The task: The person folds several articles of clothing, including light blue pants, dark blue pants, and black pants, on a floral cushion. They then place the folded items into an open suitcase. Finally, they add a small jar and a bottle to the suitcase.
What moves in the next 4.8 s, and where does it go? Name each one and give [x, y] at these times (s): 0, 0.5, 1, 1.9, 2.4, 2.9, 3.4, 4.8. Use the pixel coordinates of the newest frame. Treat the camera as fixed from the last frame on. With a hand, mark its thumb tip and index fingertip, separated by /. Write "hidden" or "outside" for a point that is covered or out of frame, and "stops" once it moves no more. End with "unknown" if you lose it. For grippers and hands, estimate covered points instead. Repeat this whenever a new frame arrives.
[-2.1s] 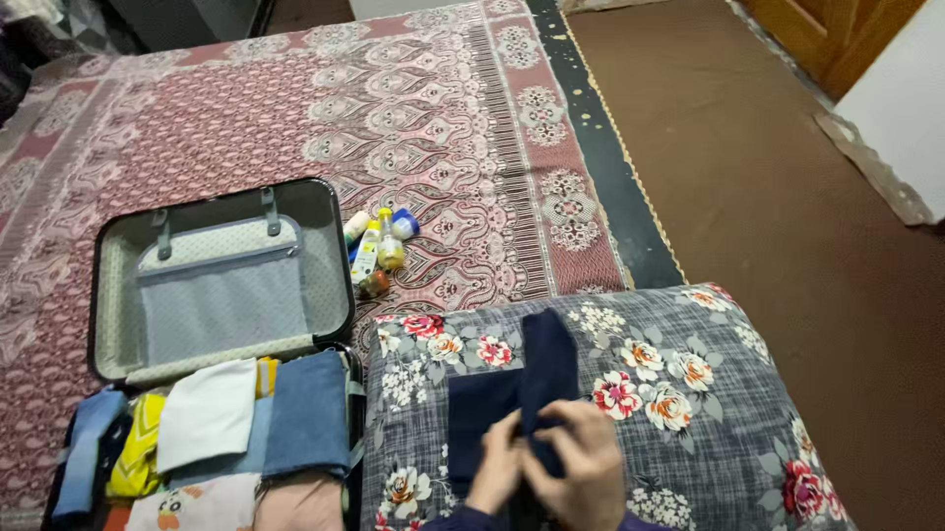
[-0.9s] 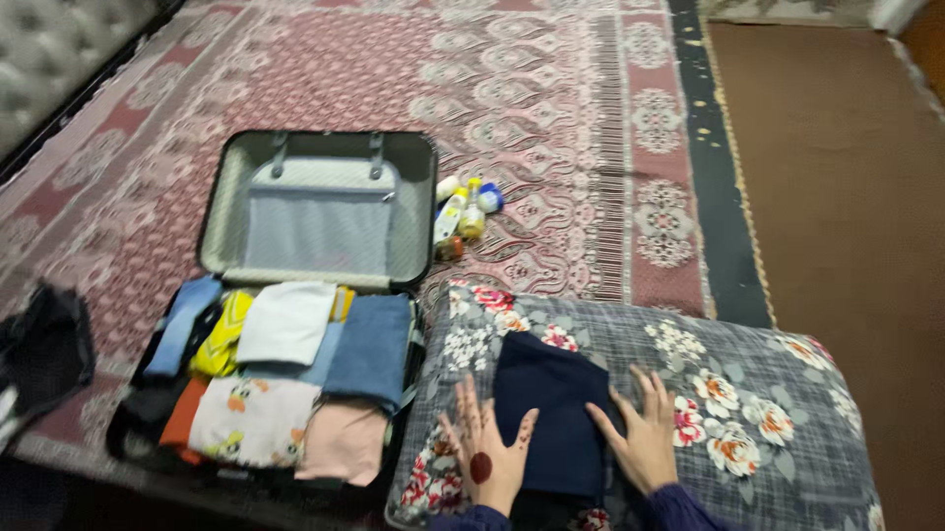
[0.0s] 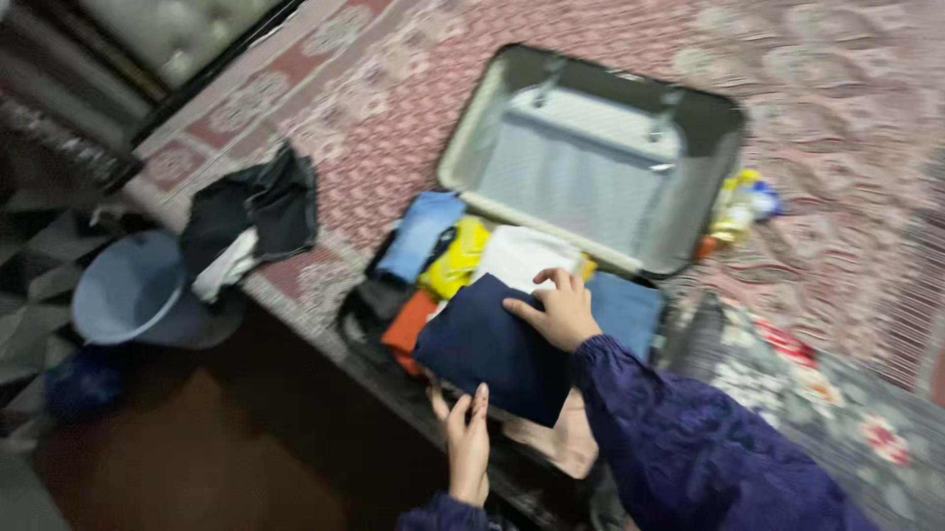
folded navy blue pants: [495, 351] [479, 332] [489, 334] stops
black pants with white pockets: [254, 218] [254, 218] [254, 218] [254, 218] [254, 218] [256, 230] [255, 219] [336, 223]
left hand: [481, 391]/[464, 386] [479, 336]/[459, 302] [486, 337]/[477, 306] [414, 317]/[405, 283] [209, 300]/[185, 269] [228, 302]/[200, 276] [203, 229]/[214, 231] [240, 205]/[207, 179]
right hand: [510, 309]/[534, 310] [488, 352]/[508, 311] [490, 356]/[510, 315] [426, 301]/[434, 276] [260, 262]/[271, 258] [242, 280]/[236, 277] [193, 236]/[193, 192] [399, 242]/[393, 208]

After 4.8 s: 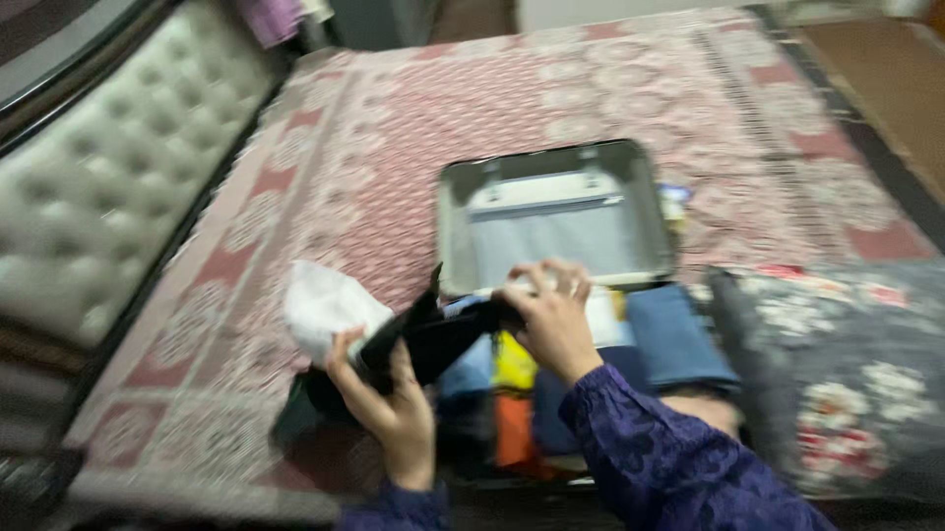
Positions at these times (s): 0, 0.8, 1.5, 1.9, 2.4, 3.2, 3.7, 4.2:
black pants with white pockets: [406, 347] [867, 337] [932, 336] [939, 351] outside outside outside outside
left hand: [399, 343]/[357, 334] outside outside outside outside outside outside outside
right hand: [509, 324]/[499, 295] outside outside outside outside outside outside outside

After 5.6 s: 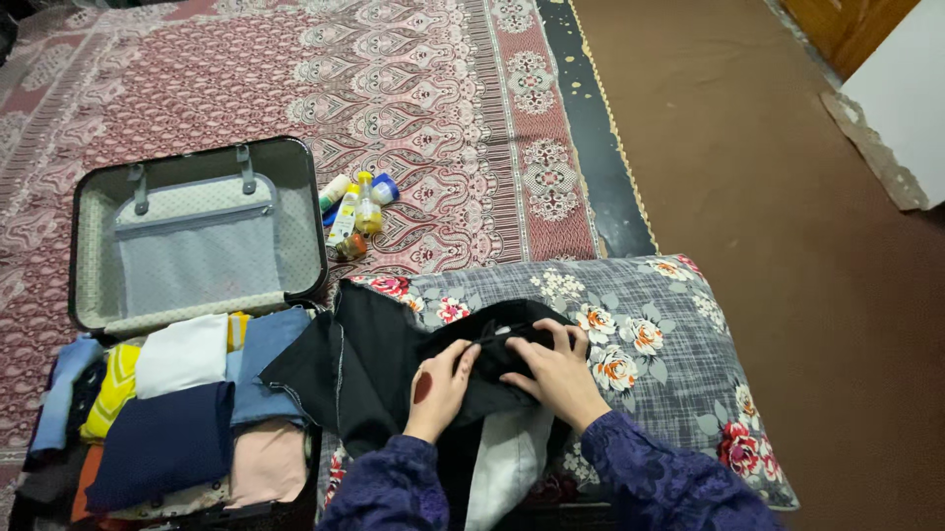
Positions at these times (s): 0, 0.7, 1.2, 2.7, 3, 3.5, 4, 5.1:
black pants with white pockets: [443, 376] [496, 357] [502, 367] [498, 362] [504, 358] [474, 354] [500, 360] [529, 376]
left hand: [474, 354]/[470, 348] [495, 378]/[477, 332] [533, 327]/[529, 317] [456, 316]/[460, 308] [450, 326]/[443, 308] [412, 305]/[430, 290] [503, 313]/[513, 310] [561, 319]/[558, 297]
right hand: [506, 376]/[509, 342] [626, 245]/[623, 232] [592, 257]/[598, 247] [581, 334]/[573, 316] [618, 281]/[620, 263] [607, 268]/[618, 270] [553, 349]/[584, 306] [584, 314]/[595, 285]

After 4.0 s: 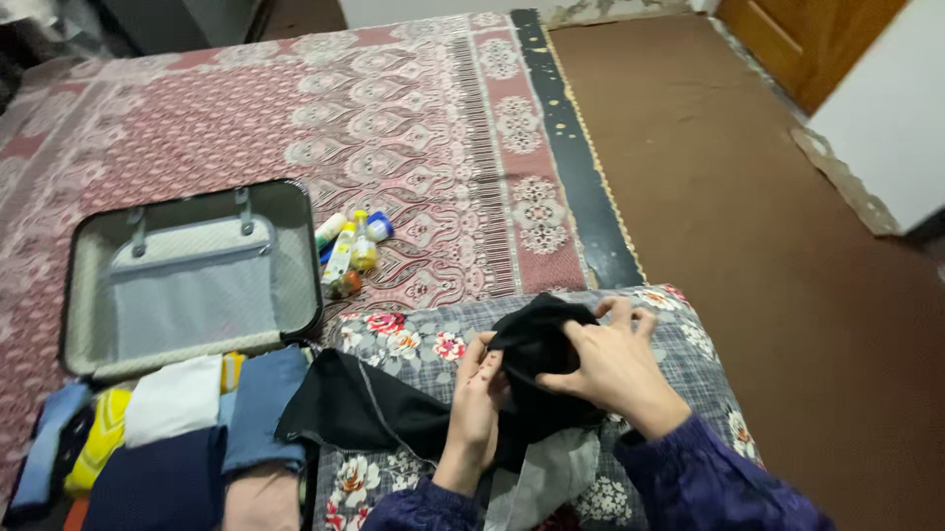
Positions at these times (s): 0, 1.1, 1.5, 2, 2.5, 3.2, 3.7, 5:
black pants with white pockets: [495, 395] [524, 411] [518, 395] [515, 398] [521, 379] [507, 394] [505, 400] [516, 373]
left hand: [496, 349]/[505, 345] [552, 353]/[549, 332] [489, 336]/[502, 325] [475, 345]/[487, 315] [439, 384]/[444, 346] [455, 331]/[480, 321] [475, 348]/[488, 333] [540, 407]/[504, 385]
right hand: [546, 383]/[574, 339] [575, 349]/[583, 320] [580, 356]/[574, 338] [569, 380]/[559, 342] [706, 287]/[706, 270] [575, 377]/[563, 365] [542, 381]/[541, 341] [559, 419]/[560, 362]

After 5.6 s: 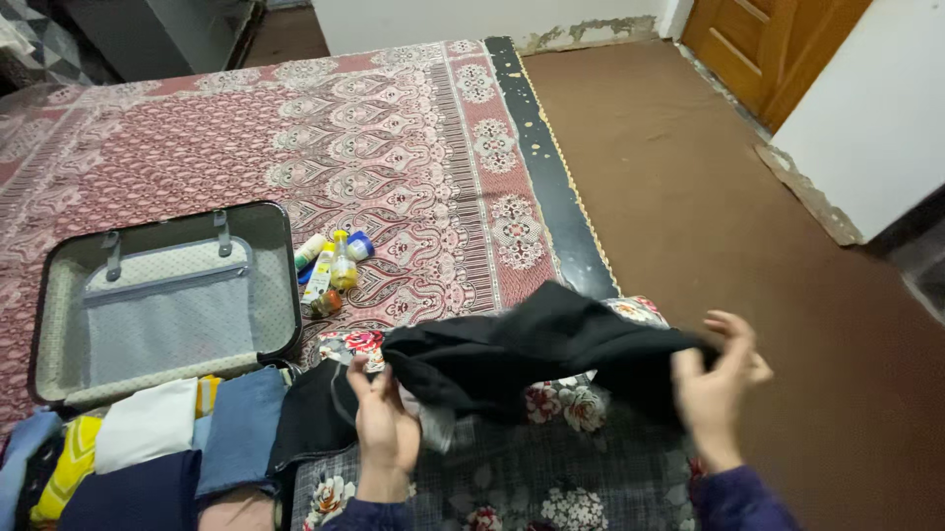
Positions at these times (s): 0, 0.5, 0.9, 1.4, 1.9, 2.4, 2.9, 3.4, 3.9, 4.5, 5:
black pants with white pockets: [517, 361] [490, 414] [506, 426] [503, 433] [499, 418] [497, 416] [495, 416] [497, 424] [501, 424] [506, 433] [512, 433]
left hand: [385, 367]/[370, 351] [430, 395]/[391, 342] [437, 398]/[424, 331] [419, 403]/[408, 358] [452, 410]/[445, 364] [438, 415]/[429, 360] [441, 411]/[417, 353] [442, 402]/[395, 356] [478, 470]/[459, 440] [434, 417]/[434, 398] [410, 402]/[420, 374]
right hand: [686, 353]/[715, 316] [525, 366]/[524, 346] [530, 405]/[511, 367] [500, 456]/[502, 409] [503, 423]/[497, 389] [521, 423]/[522, 388] [498, 407]/[497, 376] [516, 405]/[522, 343] [507, 469]/[505, 435] [518, 410]/[516, 399] [548, 402]/[522, 391]

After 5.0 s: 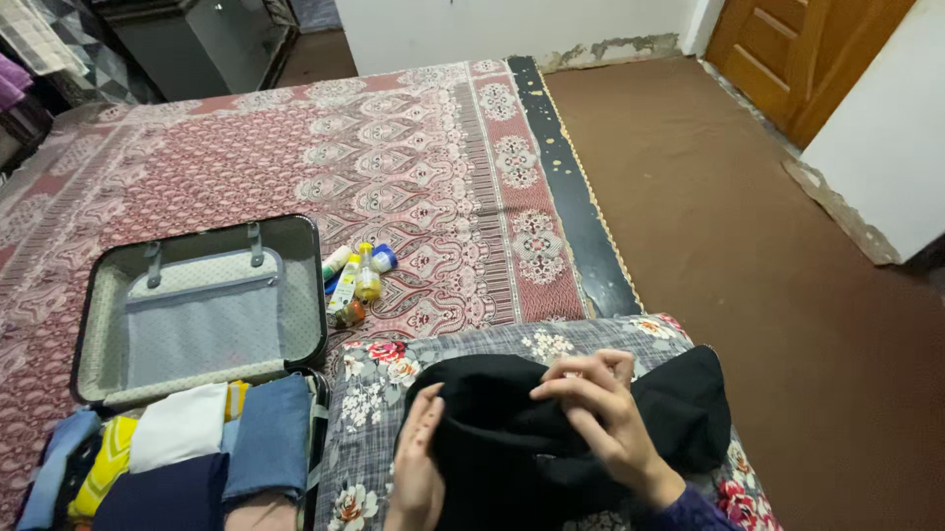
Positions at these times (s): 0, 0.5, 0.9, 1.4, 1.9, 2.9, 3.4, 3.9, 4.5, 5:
black pants with white pockets: [532, 440] [553, 438] [532, 430] [520, 431] [523, 424] [527, 426] [521, 426] [519, 419] [514, 418] [523, 428]
left hand: [431, 406]/[441, 380] [467, 425]/[481, 415] [386, 423]/[391, 421] [498, 408]/[479, 389] [444, 401]/[442, 382] [457, 395]/[452, 389] [472, 399]/[473, 391] [478, 420]/[456, 377] [403, 414]/[408, 380] [506, 389]/[493, 362]
right hand: [567, 409]/[542, 398] [524, 451]/[501, 432] [575, 397]/[547, 365] [527, 397]/[522, 359] [523, 406]/[534, 405] [554, 362]/[551, 351] [515, 417]/[519, 409] [551, 404]/[543, 360] [617, 347]/[609, 310] [528, 396]/[526, 358]

